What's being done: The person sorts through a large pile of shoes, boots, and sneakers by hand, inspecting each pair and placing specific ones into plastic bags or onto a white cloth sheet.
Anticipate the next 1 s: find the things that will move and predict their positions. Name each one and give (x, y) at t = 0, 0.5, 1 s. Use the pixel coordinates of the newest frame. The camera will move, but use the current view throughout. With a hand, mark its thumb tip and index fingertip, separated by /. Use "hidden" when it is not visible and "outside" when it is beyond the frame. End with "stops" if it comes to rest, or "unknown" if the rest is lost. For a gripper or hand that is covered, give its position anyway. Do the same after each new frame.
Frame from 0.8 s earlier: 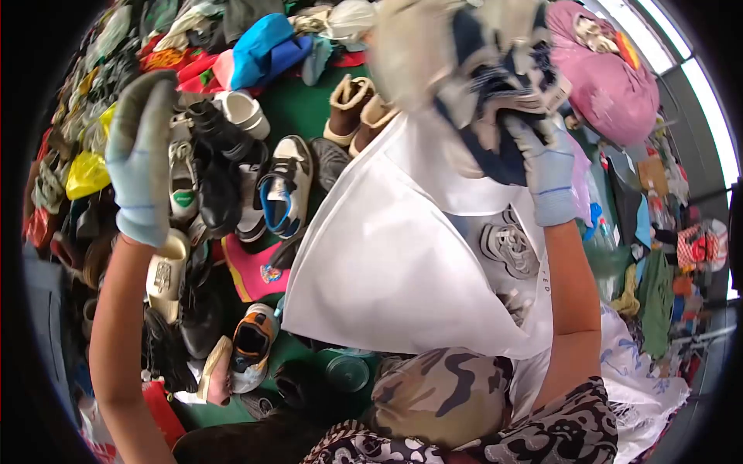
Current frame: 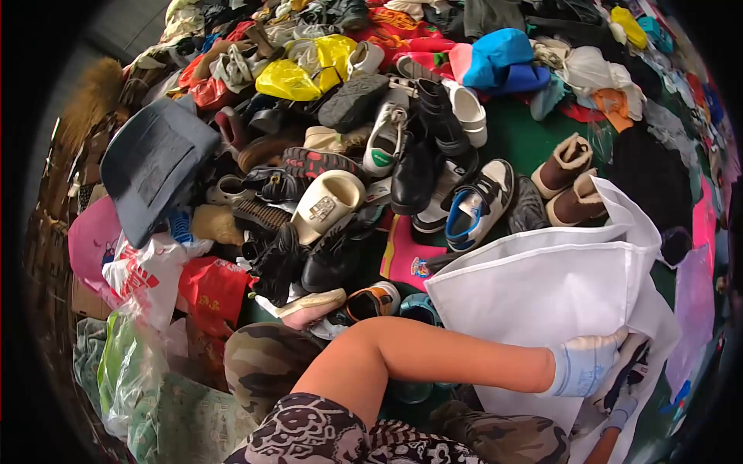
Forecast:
pair of navy and beige sneakers: (625, 369) (623, 369) (525, 361)
left hand: (584, 373)/(589, 360) (454, 355)/(465, 354) (347, 328)/(366, 295)
right hand: (627, 378)/(623, 380) (618, 382)/(626, 383) (436, 272)/(426, 238)

